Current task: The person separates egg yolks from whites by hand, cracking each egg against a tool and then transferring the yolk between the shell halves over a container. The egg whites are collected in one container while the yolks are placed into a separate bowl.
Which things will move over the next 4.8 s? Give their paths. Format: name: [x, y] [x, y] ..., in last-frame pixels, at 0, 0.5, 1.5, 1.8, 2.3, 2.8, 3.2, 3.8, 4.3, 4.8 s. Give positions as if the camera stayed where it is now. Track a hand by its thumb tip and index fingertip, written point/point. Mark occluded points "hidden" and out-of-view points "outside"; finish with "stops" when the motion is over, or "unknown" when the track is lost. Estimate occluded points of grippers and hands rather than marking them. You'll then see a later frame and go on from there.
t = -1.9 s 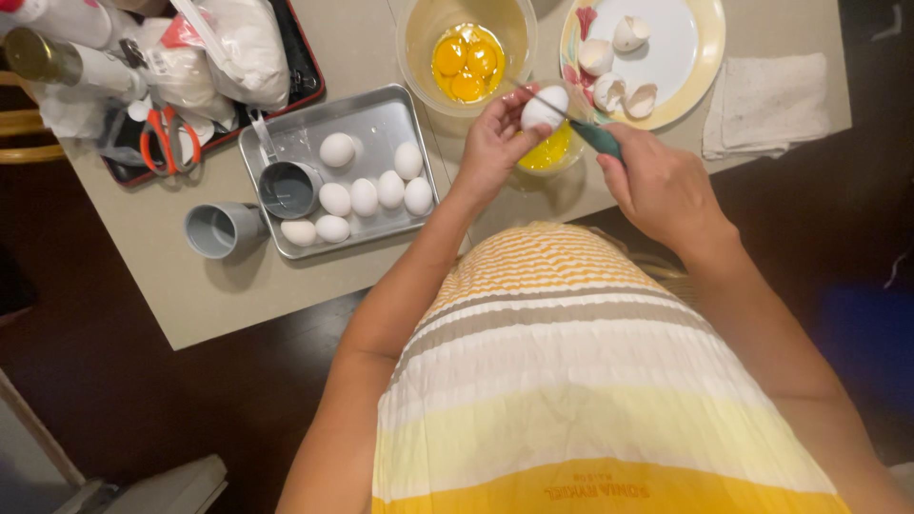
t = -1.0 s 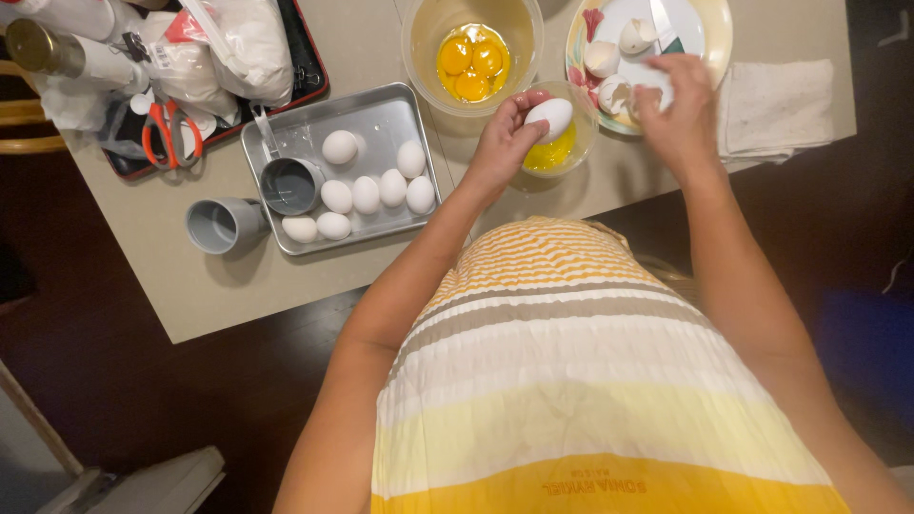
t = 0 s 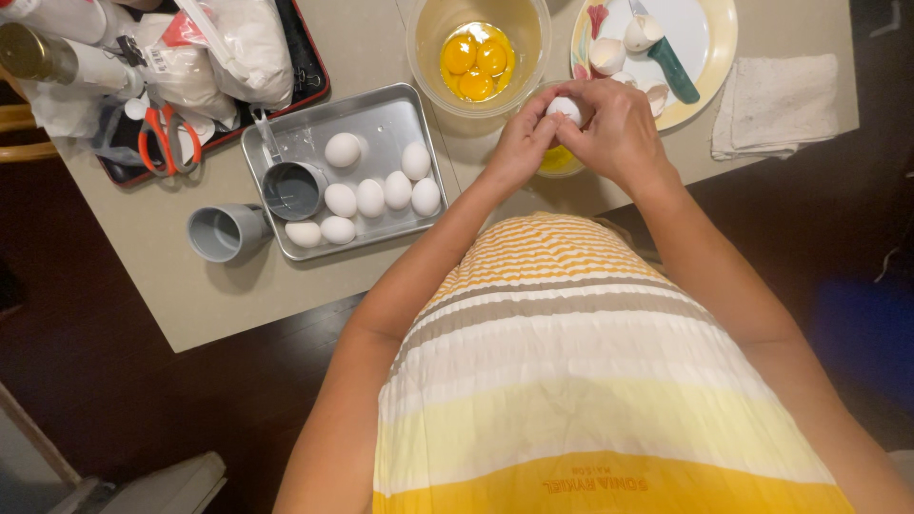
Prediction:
white egg: [563, 111] [568, 110] [561, 114] [556, 109] [558, 109] [567, 114] [572, 117] [625, 114] [656, 100] [610, 119]
left hand: [558, 113]/[565, 89] [557, 116]/[572, 93] [544, 111]/[571, 87] [537, 106]/[562, 83] [535, 112]/[554, 73] [543, 113]/[561, 72] [547, 110]/[565, 66] [549, 120]/[560, 81] [549, 118]/[565, 86] [546, 123]/[559, 89]
right hand: [554, 118]/[563, 89] [563, 118]/[563, 90] [625, 93]/[608, 63] [627, 115]/[611, 91] [587, 130]/[588, 102] [587, 130]/[582, 100] [592, 135]/[581, 102] [653, 116]/[628, 85] [694, 103]/[664, 71] [637, 116]/[612, 92]

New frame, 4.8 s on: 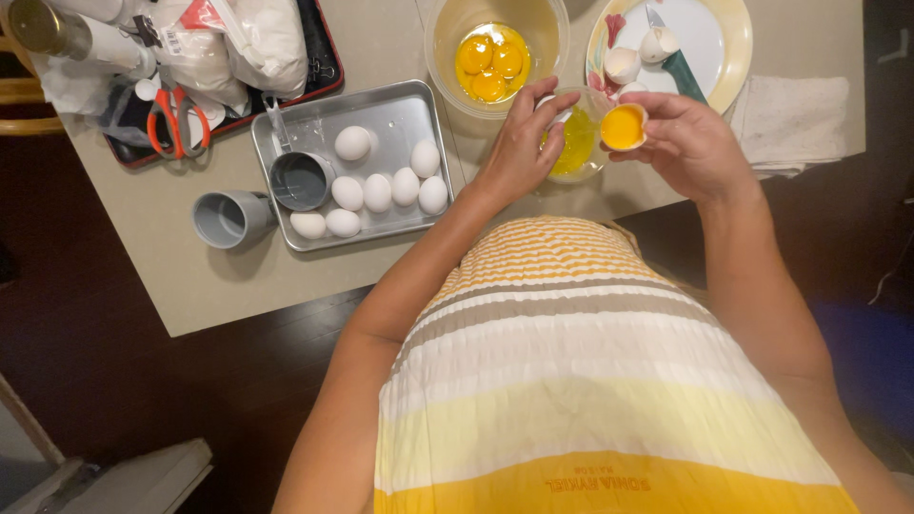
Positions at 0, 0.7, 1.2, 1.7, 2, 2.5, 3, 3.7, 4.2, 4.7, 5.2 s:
green-handled knife: [673, 60] [673, 60] [673, 60] [673, 60] [673, 60] [673, 55] [684, 40] [598, 125] [657, 96] [709, 55] [695, 62]
white egg: [623, 127] [603, 84] [565, 131] [569, 120] [671, 54] [650, 43] stops
white egg: [353, 143] [353, 143] [353, 143] [353, 143] [353, 143] [342, 131] [457, 100] [553, 118] [557, 124] [555, 124] [563, 132]
left hand: [558, 128]/[574, 95] [562, 138]/[573, 107] [565, 141]/[575, 115] [547, 108]/[559, 101] [557, 140]/[560, 123] [361, 129]/[357, 114] [446, 102]/[451, 81] [540, 128]/[547, 92] [550, 135]/[551, 96] [540, 122]/[555, 97] [546, 130]/[564, 103]
right hand: [650, 125]/[626, 101] [636, 76]/[603, 56] [576, 25]/[560, 5] [578, 115]/[558, 95] [679, 51]/[676, 27] [682, 88]/[697, 62] [701, 77]/[691, 61] [613, 157]/[614, 125] [673, 112]/[673, 89] [709, 87]/[723, 57] [586, 139]/[586, 101]

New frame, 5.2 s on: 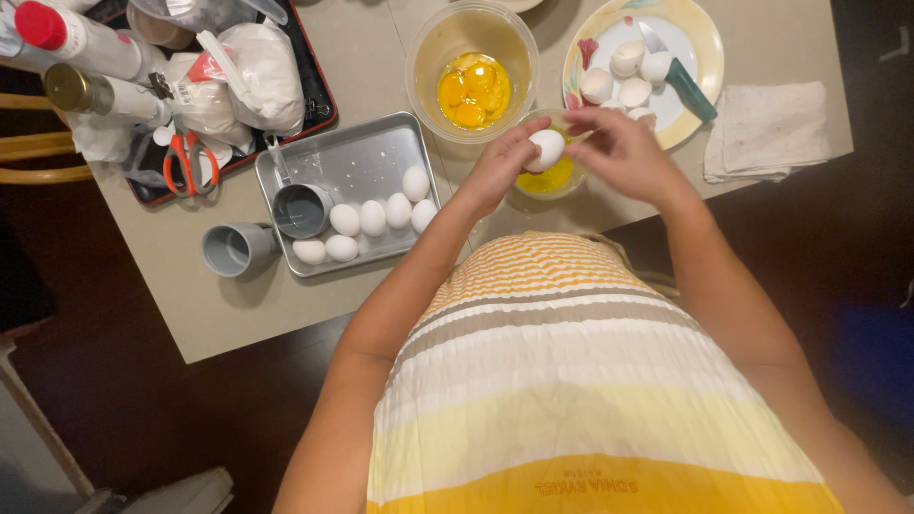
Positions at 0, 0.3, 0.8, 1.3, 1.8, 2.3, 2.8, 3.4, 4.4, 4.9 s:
left hand: [534, 148]/[551, 122] [543, 154]/[556, 129] [549, 160]/[553, 127] [548, 155]/[544, 104] [543, 155]/[547, 120] [542, 152]/[551, 124] [537, 145]/[555, 123] [533, 136]/[562, 121] [523, 132]/[549, 107] [523, 132]/[549, 109]
right hand: [571, 154]/[569, 119] [547, 167]/[541, 127] [553, 159]/[555, 130] [551, 155]/[548, 133] [550, 155]/[549, 130] [547, 146]/[554, 133] [548, 143]/[556, 130] [577, 124]/[563, 116] [630, 131]/[615, 101] [641, 127]/[639, 90]

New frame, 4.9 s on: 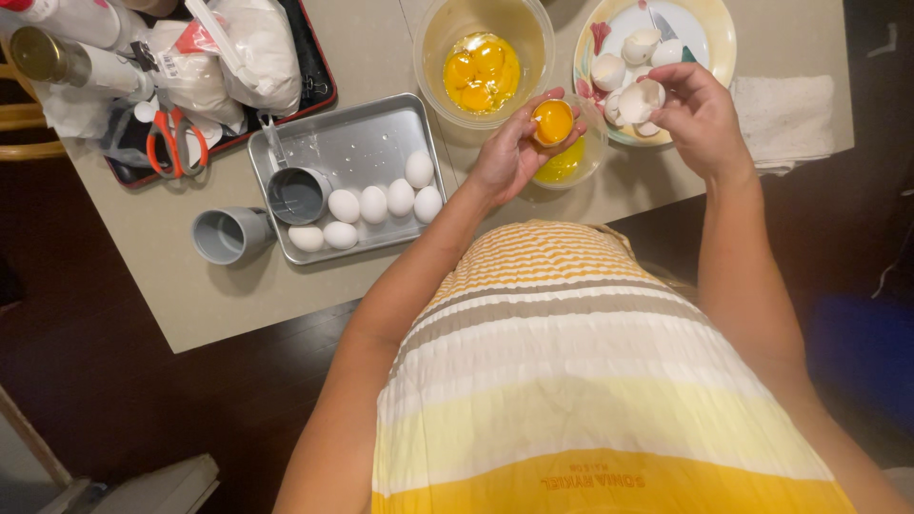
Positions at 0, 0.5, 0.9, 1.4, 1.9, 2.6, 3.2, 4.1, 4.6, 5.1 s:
white eggshell half: hidden hidden hidden hidden hidden hidden [630, 104] [575, 131] [579, 122] [577, 122]
left hand: [533, 117]/[561, 94] [534, 125]/[560, 98] [532, 119]/[559, 100] [534, 118]/[562, 99] [540, 127]/[566, 98] [535, 125]/[561, 98] [534, 122]/[558, 94] [529, 122]/[545, 84] [535, 121]/[542, 77] [539, 120]/[543, 75]
right hand: [655, 115]/[655, 77] [618, 97]/[615, 88] [546, 127]/[552, 116] [548, 126]/[555, 116] unknown

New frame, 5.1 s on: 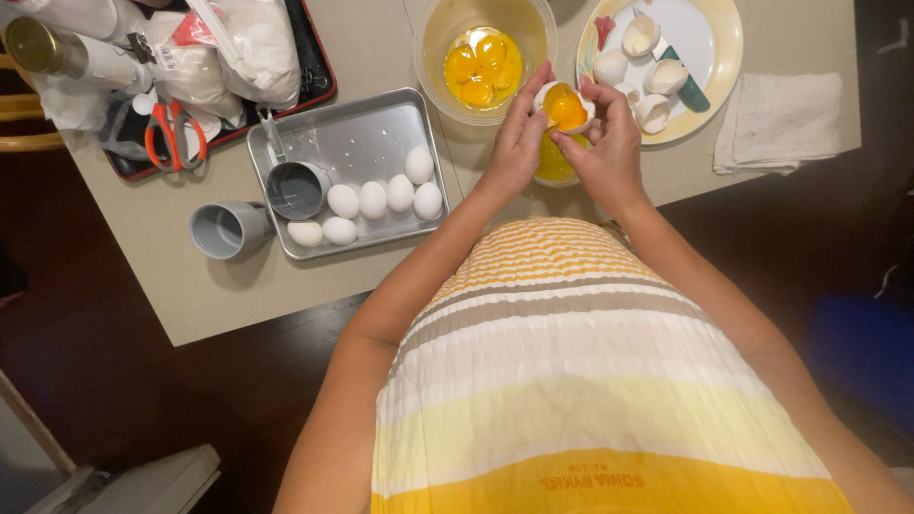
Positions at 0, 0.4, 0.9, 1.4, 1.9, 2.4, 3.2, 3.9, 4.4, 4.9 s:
green-handled knife: [680, 76] [680, 76] [680, 76] [680, 76] [680, 76] [680, 76] [680, 76] [680, 76] [679, 54] [691, 54]
white egg: [558, 104] [554, 102] [548, 106] [555, 125] [560, 137] [539, 131] [551, 121] [709, 29] [717, 18] [717, 18]
white egg: [418, 163] [418, 163] [418, 163] [418, 163] [418, 163] [418, 163] [418, 163] [418, 163] [418, 141] [526, 116]
white eggshell half: [578, 117] [582, 116] [615, 119] [630, 118] [632, 111] [593, 47] [553, 123] hidden hidden hidden
left hand: [540, 115]/[545, 69] [541, 114]/[545, 68] [544, 120]/[546, 72] [549, 148]/[566, 103] [550, 156]/[572, 130] [551, 136]/[552, 104] [523, 108]/[547, 96] [502, 139]/[506, 122] [434, 159]/[419, 129] [503, 119]/[515, 92]
right hand: [555, 135]/[584, 90] [566, 138]/[592, 94] [602, 147]/[624, 94] [614, 151]/[635, 90] [616, 145]/[633, 85] [582, 78]/[592, 14] [553, 150]/[547, 99] [702, 57]/[705, 36] [683, 81]/[700, 61] [701, 90]/[689, 88]

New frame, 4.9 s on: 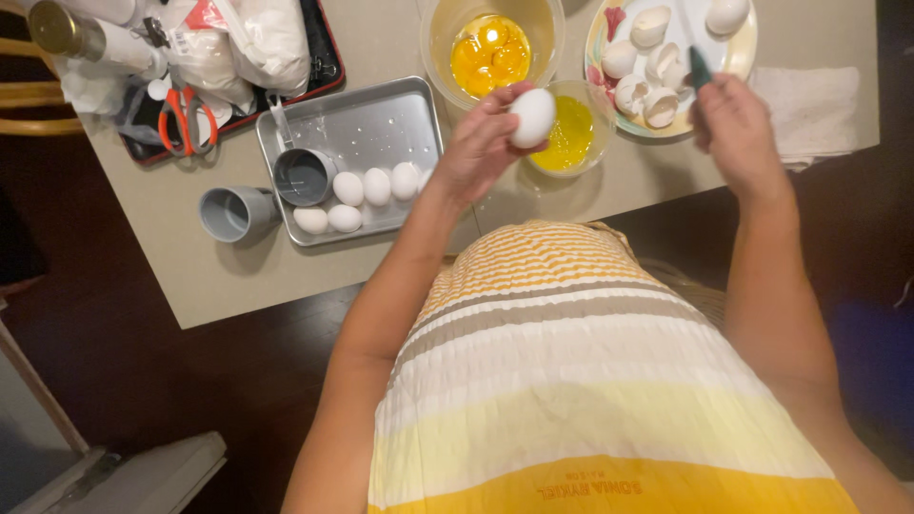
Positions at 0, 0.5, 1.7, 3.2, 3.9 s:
green-handled knife: [695, 57] [654, 141] [685, 58] stops
white egg: [531, 117] [587, 122] [572, 131] [575, 122] [569, 119]
left hand: [509, 119]/[523, 92] [570, 131]/[584, 99] [566, 139]/[575, 103] [556, 127]/[578, 99] [552, 126]/[577, 94]
right hand: [711, 92]/[700, 89] [656, 174]/[654, 155] [578, 149]/[570, 107] [577, 133]/[573, 98] [652, 116]/[630, 78]

